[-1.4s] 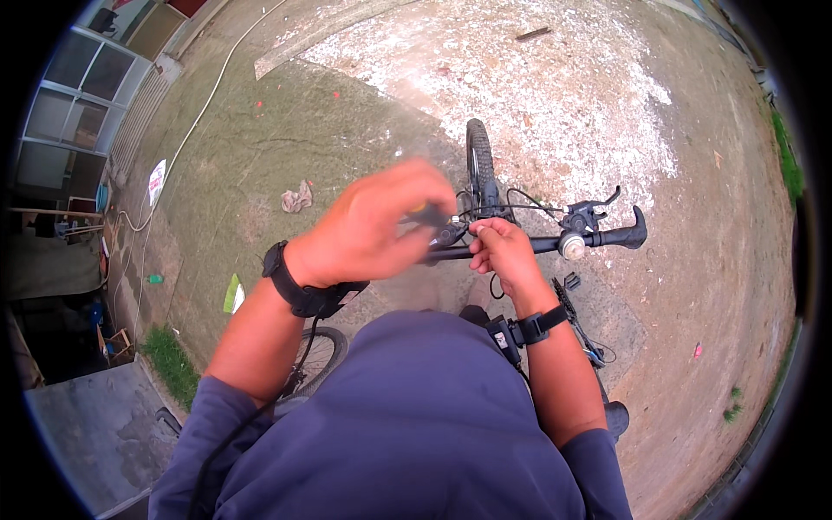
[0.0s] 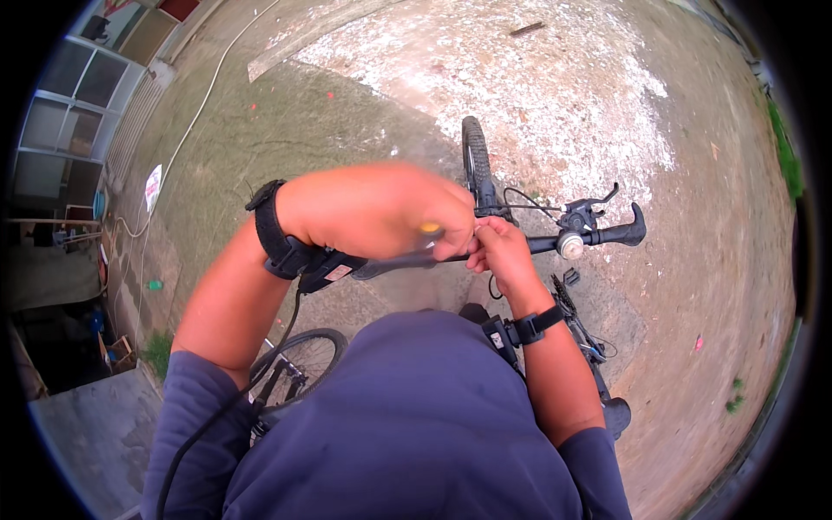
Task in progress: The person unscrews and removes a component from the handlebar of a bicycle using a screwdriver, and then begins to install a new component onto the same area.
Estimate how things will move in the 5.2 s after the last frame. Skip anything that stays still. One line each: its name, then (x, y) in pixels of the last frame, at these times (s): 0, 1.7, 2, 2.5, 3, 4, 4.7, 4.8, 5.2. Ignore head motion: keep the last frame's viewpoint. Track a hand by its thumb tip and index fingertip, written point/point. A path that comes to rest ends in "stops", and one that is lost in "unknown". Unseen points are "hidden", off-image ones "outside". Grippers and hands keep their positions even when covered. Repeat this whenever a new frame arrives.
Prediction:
green and yellow screwdriver: (430, 233) (441, 202) (441, 205) (441, 197) (440, 202) (408, 173) (442, 191) (458, 196) (462, 220)
left hand: (404, 236)/(432, 243) (446, 220)/(478, 171) (455, 223)/(484, 167) (434, 209)/(473, 159) (451, 216)/(475, 163) (388, 171)/(394, 107) (436, 206)/(463, 152) (458, 223)/(485, 161) (471, 237)/(501, 185)
right hand: (475, 225)/(467, 229) (474, 225)/(467, 228) (474, 225)/(467, 228) (475, 226)/(467, 229) (475, 226)/(467, 229) (473, 302)/(462, 303) (500, 266)/(490, 269) (497, 256)/(489, 257) (471, 240)/(466, 228)

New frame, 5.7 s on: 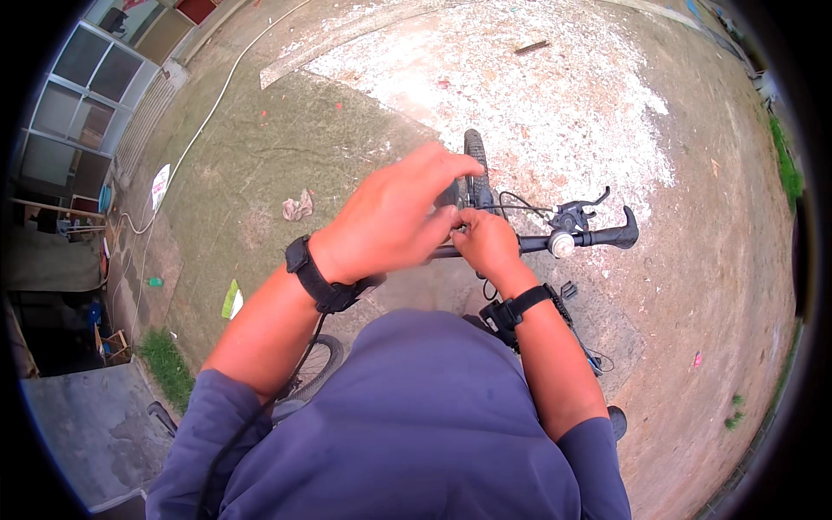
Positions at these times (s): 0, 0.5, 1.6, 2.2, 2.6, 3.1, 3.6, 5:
green and yellow screwdriver: (447, 196) (426, 180) (431, 190) (425, 230) (436, 221) (449, 213) hidden hidden
left hand: (445, 210)/(475, 169) (420, 187)/(436, 156) (423, 198)/(443, 169) (408, 227)/(428, 237) (420, 217)/(452, 225) (456, 229)/(473, 193) (447, 216)/(474, 180) (445, 214)/(479, 171)

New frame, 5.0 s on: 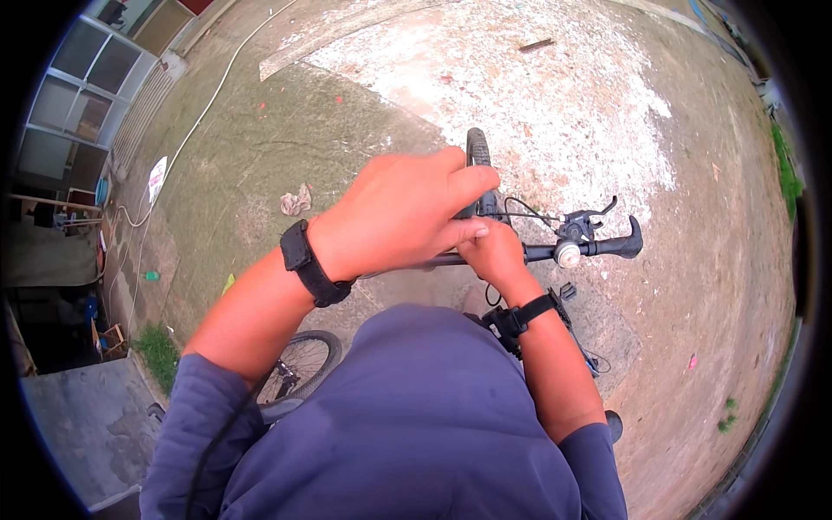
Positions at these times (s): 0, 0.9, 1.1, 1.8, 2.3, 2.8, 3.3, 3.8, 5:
green and yellow screwdriver: hidden (461, 213) (459, 216) (428, 191) (348, 197) hidden hidden hidden hidden
black, blue and white bicycle with bell: (534, 255) (534, 255) (534, 255) (534, 255) (534, 255) (518, 278) stops
left hand: (458, 228)/(495, 185) (456, 229)/(488, 190) (453, 229)/(488, 191) (433, 209)/(455, 160) (351, 206)/(361, 183) (411, 269)/(411, 234) (413, 268)/(413, 241) (410, 268)/(410, 232) (419, 257)/(414, 250)
right hand: (461, 239)/(461, 232) (461, 241)/(459, 234) (463, 241)/(460, 234) (459, 239)/(461, 231) (482, 224)/(481, 227) (580, 280)/(575, 279) (576, 309)/(571, 309) (582, 302)/(577, 303) (545, 289)/(537, 292)

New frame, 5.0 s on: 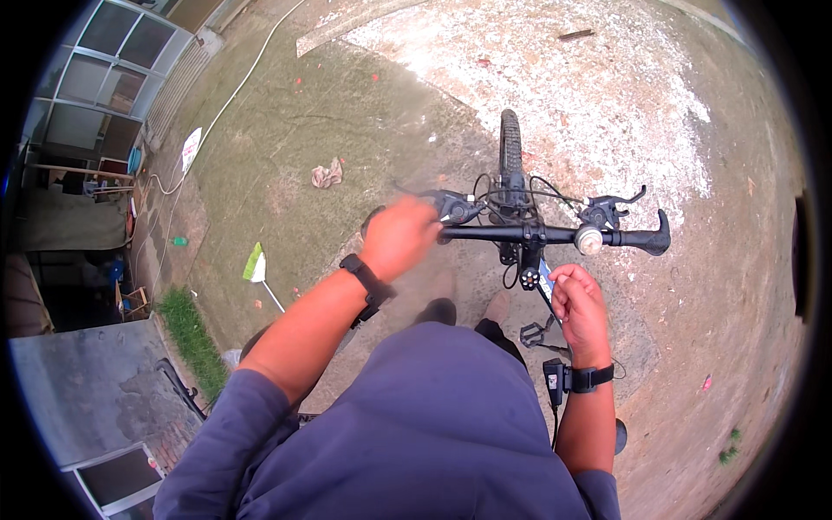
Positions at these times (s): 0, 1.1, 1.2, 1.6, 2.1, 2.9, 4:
black plastic shifter cover: (452, 207) (458, 246) (463, 262) (469, 281) (622, 199) hidden hidden
left hand: (435, 229)/(430, 222) (434, 263)/(440, 252) (435, 274)/(439, 265) (438, 289)/(440, 270) (424, 249)/(427, 210) (424, 250)/(425, 224) (427, 252)/(429, 219)
right hand: (563, 276)/(554, 278) (474, 264)/(477, 242) (472, 280)/(479, 260) (482, 299)/(485, 290) (644, 211)/(631, 212) unknown

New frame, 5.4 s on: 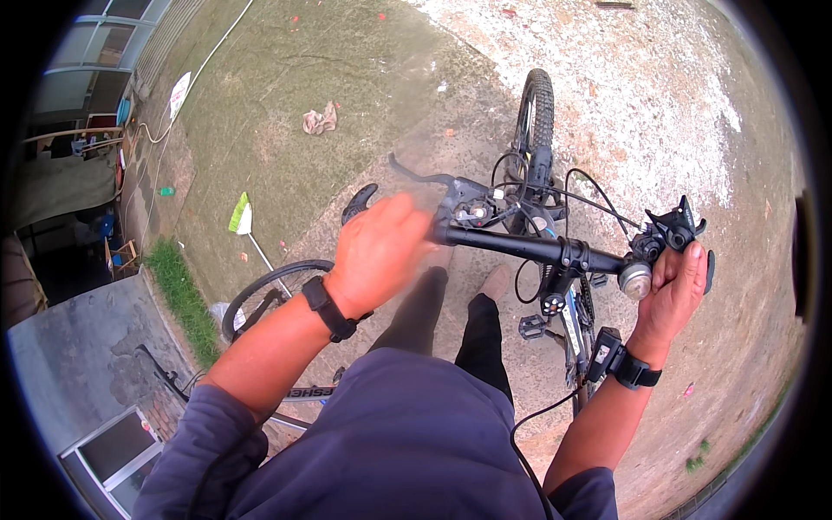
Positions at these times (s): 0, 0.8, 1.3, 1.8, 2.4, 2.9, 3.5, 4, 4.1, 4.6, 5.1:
black plastic shifter cover: (676, 225) (676, 224) (676, 223) (675, 225) (674, 227) (652, 210) (656, 206) (655, 209) (654, 210) (661, 207) (662, 205)
left hand: (427, 248)/(430, 214) (428, 247)/(434, 207) (425, 246)/(427, 220) (427, 247)/(434, 187) (428, 250)/(422, 212) (431, 272)/(403, 217) (434, 241)/(418, 210) (418, 225)/(418, 208) (421, 223)/(421, 206) (426, 215)/(427, 202) (453, 231)/(433, 201)
right hand: (699, 242)/(679, 258) (696, 245)/(678, 245) (695, 243)/(677, 249) (696, 244)/(676, 249) (697, 242)/(678, 258) (673, 230)/(661, 228) (677, 227)/(664, 223) (677, 231)/(664, 227) (677, 230)/(664, 229) (684, 228)/(669, 229) (684, 226)/(671, 227)

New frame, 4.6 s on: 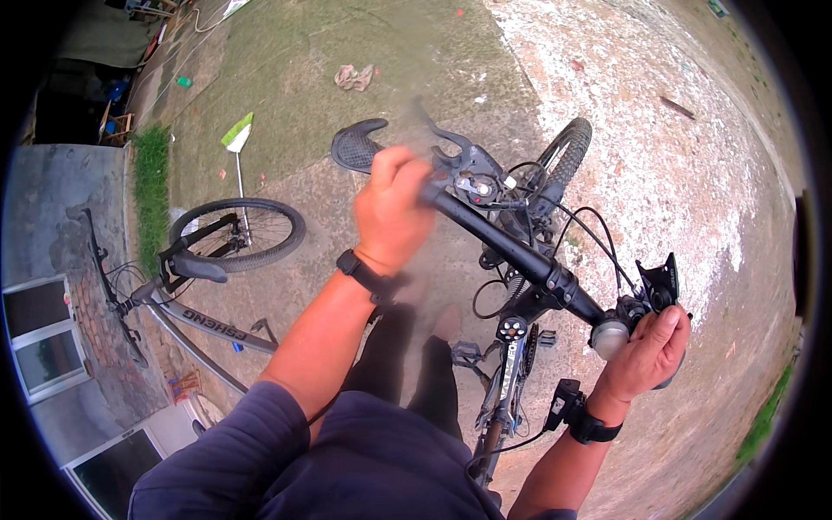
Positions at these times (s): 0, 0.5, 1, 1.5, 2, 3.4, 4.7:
left hand: (417, 188)/(426, 172) (437, 216)/(433, 172) (419, 198)/(432, 172) (420, 190)/(431, 173) (426, 188)/(432, 172) (419, 201)/(428, 178) (423, 182)/(425, 169)

